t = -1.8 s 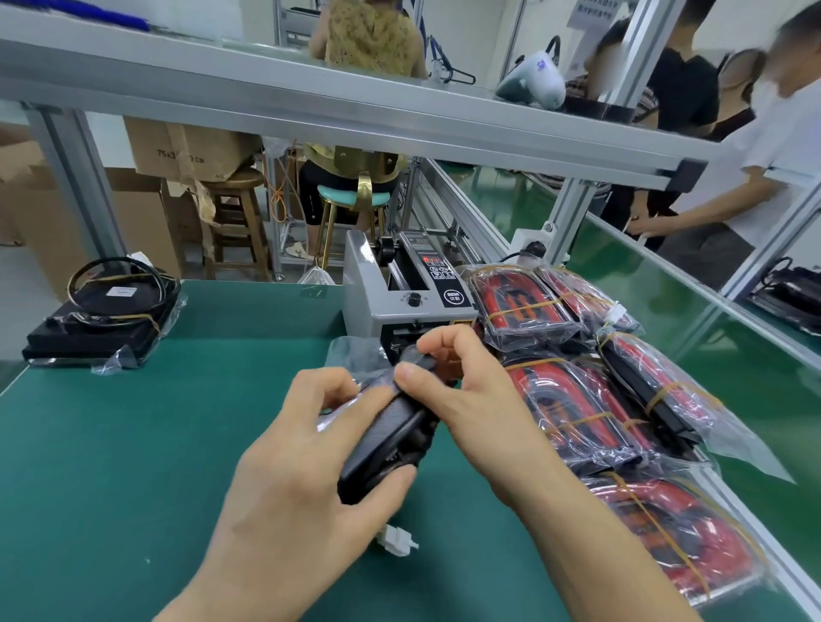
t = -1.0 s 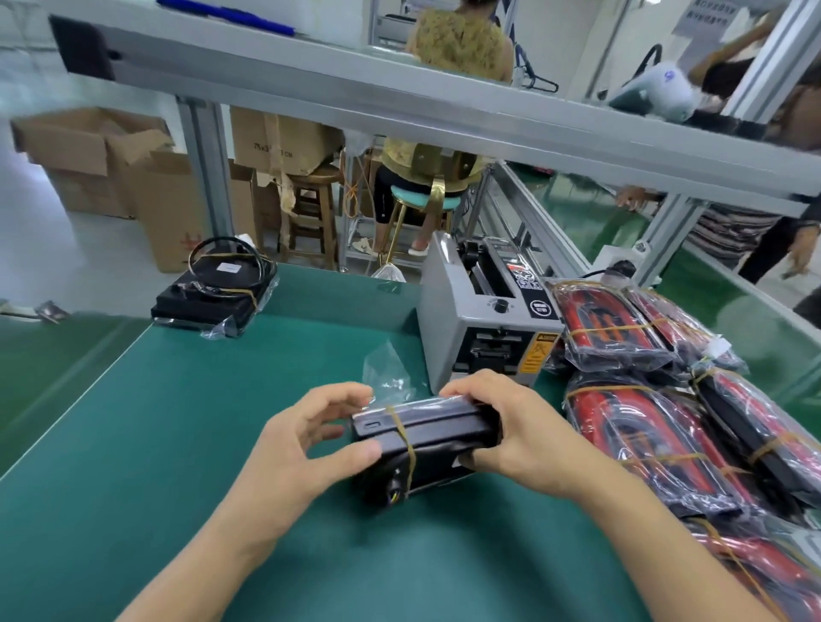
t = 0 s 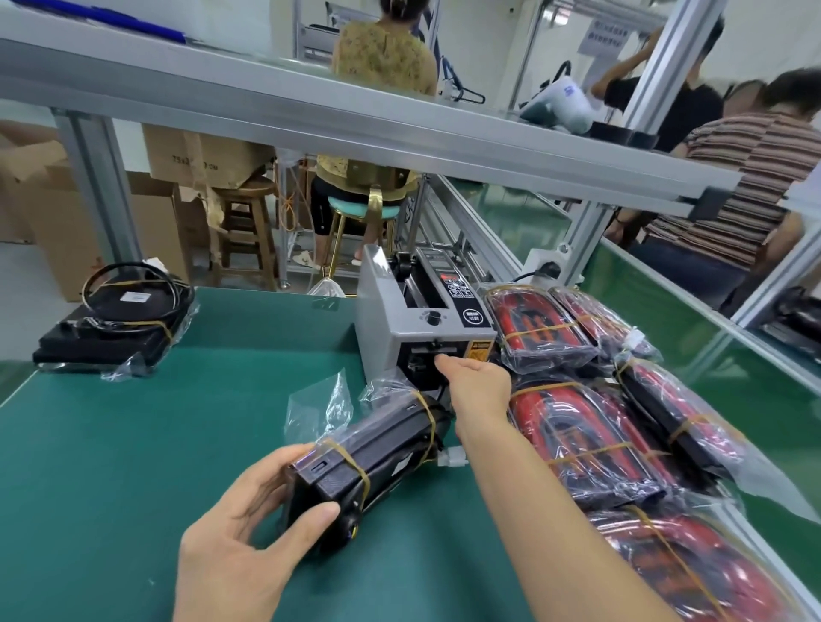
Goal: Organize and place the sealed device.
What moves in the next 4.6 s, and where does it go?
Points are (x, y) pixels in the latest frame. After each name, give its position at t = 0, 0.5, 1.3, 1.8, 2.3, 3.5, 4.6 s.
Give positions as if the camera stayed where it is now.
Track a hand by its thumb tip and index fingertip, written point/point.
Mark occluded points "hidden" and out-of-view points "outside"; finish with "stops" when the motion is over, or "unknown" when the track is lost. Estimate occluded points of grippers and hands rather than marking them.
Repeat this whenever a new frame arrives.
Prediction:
bagged red and black tail light: (369, 464) (370, 475) (344, 500) (343, 503) (344, 502) (341, 504) (359, 498)
left hand: (333, 524)/(313, 451) (337, 525)/(325, 469) (343, 532)/(330, 479) (346, 536)/(336, 487) stops
right hand: (436, 357)/(440, 360) (435, 387)/(435, 394) (346, 499)/(344, 515) (352, 503)/(353, 518) (348, 505)/(346, 521) (346, 500)/(345, 512) (330, 532)/(355, 445)

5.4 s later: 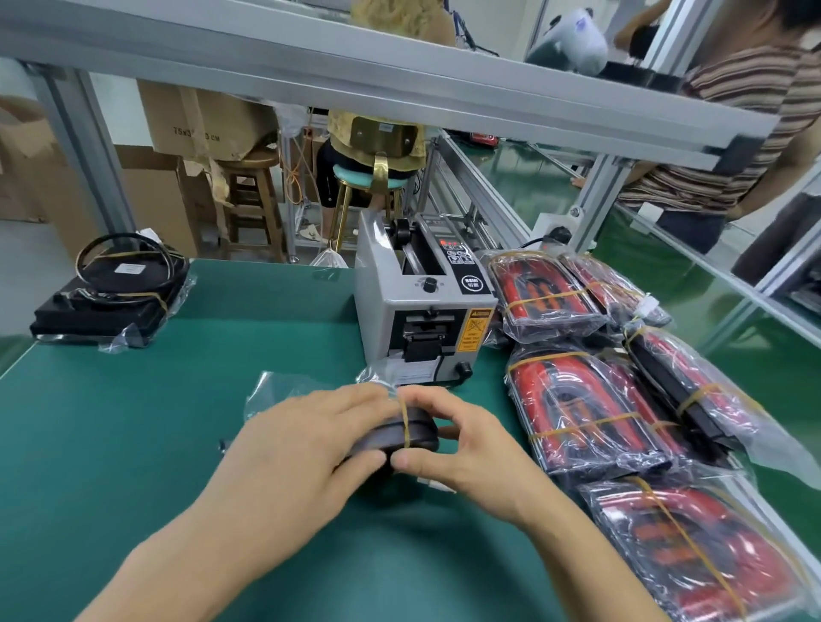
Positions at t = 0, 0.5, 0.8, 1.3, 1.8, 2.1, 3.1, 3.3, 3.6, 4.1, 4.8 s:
bagged red and black tail light: (372, 439) (342, 441) (344, 439) (338, 440) (336, 446) (335, 447) (319, 486) (325, 484) stops
left hand: (386, 460)/(406, 418) (364, 435)/(366, 376) (365, 426)/(361, 365) (371, 442)/(369, 388) (341, 443)/(353, 388) (342, 438)/(348, 388) (369, 399)/(351, 411) (361, 391)/(345, 410) (356, 394)/(347, 409) (352, 392)/(349, 408) (362, 405)/(348, 420)
right hand: (392, 457)/(390, 395) (457, 349)/(444, 358) (436, 323)/(433, 335) (427, 344)/(434, 349) (383, 418)/(374, 429) (378, 418)/(371, 429) (382, 410)/(367, 417) (377, 417)/(376, 438) (372, 418)/(377, 441) (374, 420)/(373, 441) (364, 417)/(377, 395)

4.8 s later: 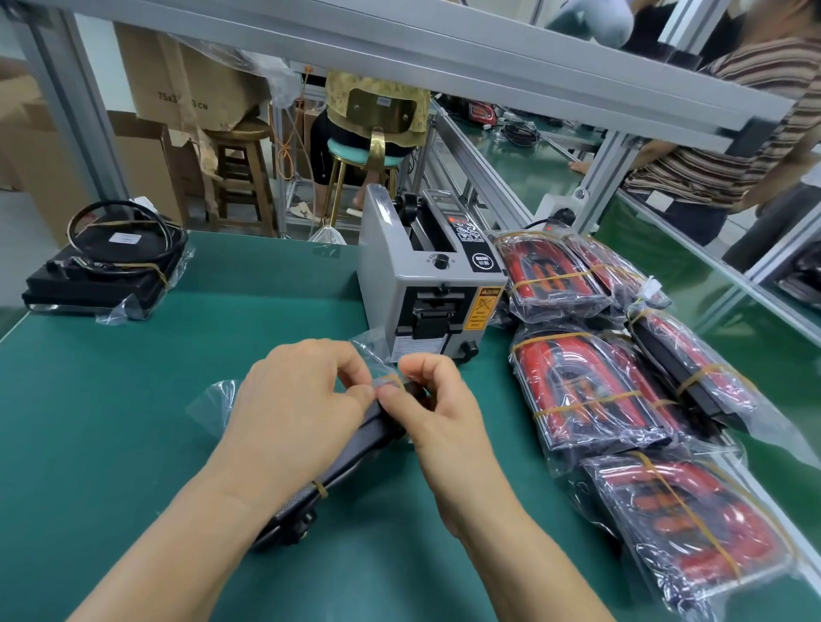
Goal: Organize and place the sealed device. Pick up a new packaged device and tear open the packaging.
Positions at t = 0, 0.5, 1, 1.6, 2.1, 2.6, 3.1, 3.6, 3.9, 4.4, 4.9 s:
bagged red and black tail light: (346, 455) (351, 452) (352, 418) (341, 424) (352, 384) (287, 337) (237, 275) (225, 264) (219, 265) (218, 275) (218, 275)
left hand: (378, 379)/(366, 393) (386, 377)/(372, 370) (317, 465)/(337, 348) (300, 478)/(324, 377) (343, 400)/(338, 321) (267, 331)/(240, 259) (188, 264)/(206, 291) (194, 278)/(167, 264) (220, 327)/(223, 293) (288, 326)/(289, 303) (543, 386)/(542, 351)
right hand: (380, 391)/(392, 370) (370, 395)/(381, 367) (405, 439)/(439, 322) (381, 343)/(386, 357) (411, 345)/(386, 313) (332, 398)/(380, 292) (268, 269)/(257, 291) (258, 256)/(264, 284) (248, 264)/(269, 278) (396, 385)/(396, 328) (613, 373)/(644, 314)

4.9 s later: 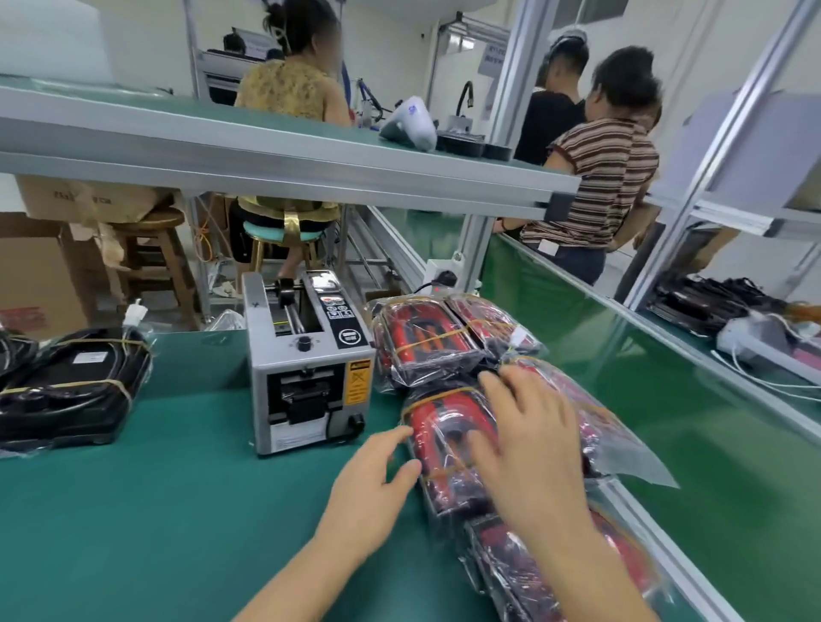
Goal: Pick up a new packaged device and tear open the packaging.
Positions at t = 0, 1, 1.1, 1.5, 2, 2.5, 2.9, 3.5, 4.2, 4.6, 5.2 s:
bagged red and black tail light: (571, 404) (477, 396) (437, 399) (289, 503) (152, 512) (160, 516) (173, 497) (153, 516) (122, 494) (102, 510) (111, 502)
left hand: (418, 453)/(417, 416) (474, 376)/(457, 352) (441, 385)/(424, 348) (266, 538)/(314, 418) (176, 528)/(189, 421) (165, 486)/(189, 428) (238, 549)/(232, 457) (159, 506)/(155, 424) (151, 536)/(134, 446) (150, 545)/(132, 447) (161, 548)/(142, 454)
right hand: (474, 429)/(492, 368) (472, 480)/(496, 406) (423, 495)/(450, 430) (348, 406)/(386, 335) (255, 476)/(247, 493) (219, 487)/(217, 436) (135, 525)/(186, 425) (303, 469)/(270, 473) (200, 502)/(222, 482) (259, 430)/(260, 439) (316, 385)/(313, 395)

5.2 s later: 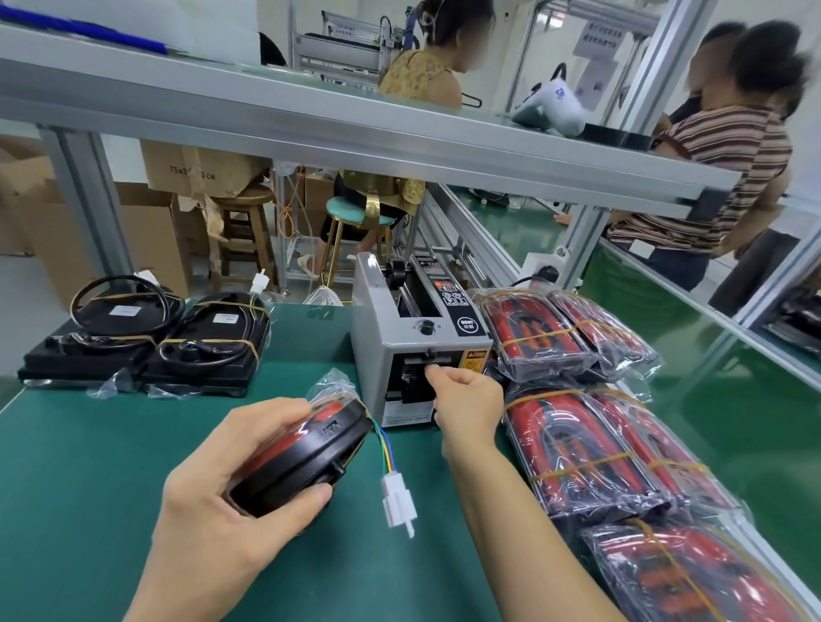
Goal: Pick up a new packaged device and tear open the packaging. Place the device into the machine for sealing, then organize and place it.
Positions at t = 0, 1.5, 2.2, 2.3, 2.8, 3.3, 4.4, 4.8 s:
bagged red and black tail light: (301, 455) (295, 462) (305, 465) (305, 465) (307, 465) (274, 467) (338, 500) (332, 503)
left hand: (330, 502)/(317, 415) (336, 473)/(309, 424) (345, 473)/(327, 417) (343, 473)/(329, 417) (341, 472)/(331, 430) (289, 459)/(286, 417) (313, 478)/(306, 455) (315, 502)/(305, 453)
right hand: (429, 368)/(428, 378) (332, 419)/(328, 429) (337, 422)/(334, 435) (336, 423)/(336, 434) (341, 418)/(359, 394) (350, 465)/(352, 392) (332, 453)/(332, 455) (309, 416)/(317, 425)

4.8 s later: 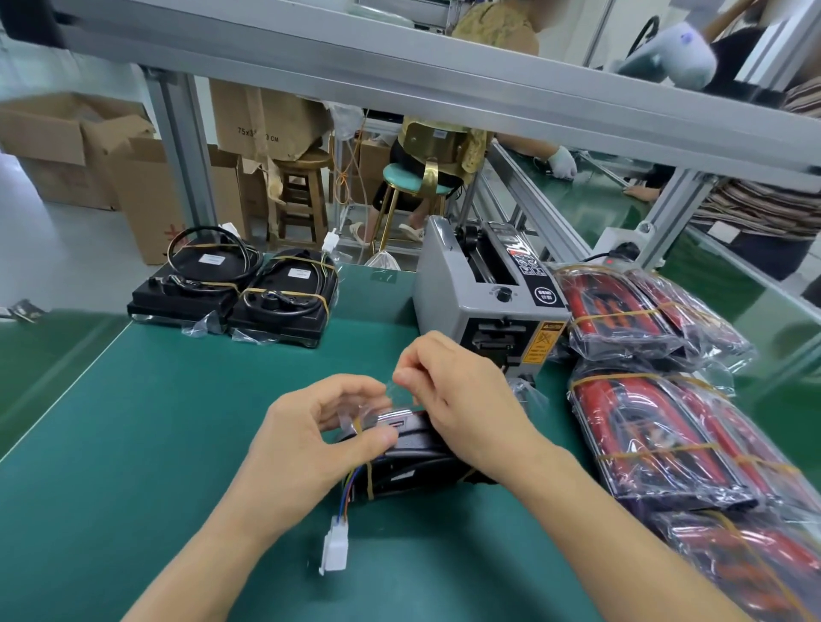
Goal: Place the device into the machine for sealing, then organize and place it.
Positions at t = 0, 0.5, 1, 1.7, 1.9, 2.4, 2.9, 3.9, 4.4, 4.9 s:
bagged red and black tail light: (413, 451) (416, 438) (428, 433) (427, 432) (432, 420) (438, 428) (437, 430) (435, 436) (386, 456) (426, 463)
left hand: (399, 448)/(391, 402) (412, 478)/(408, 392) (400, 460)/(399, 389) (409, 459)/(395, 391) (432, 458)/(404, 394) (435, 478)/(418, 417) (435, 476)/(418, 417) (433, 481)/(423, 421) (356, 487)/(351, 406) (488, 506)/(528, 396)
right hand: (392, 368)/(397, 378) (439, 350)/(461, 383) (508, 342)/(507, 343) (527, 340)/(531, 351) (506, 349)/(496, 355) (428, 420)/(421, 427) (428, 432)/(423, 448) (415, 415)/(455, 397) (480, 445)/(473, 411) (447, 410)/(452, 414)

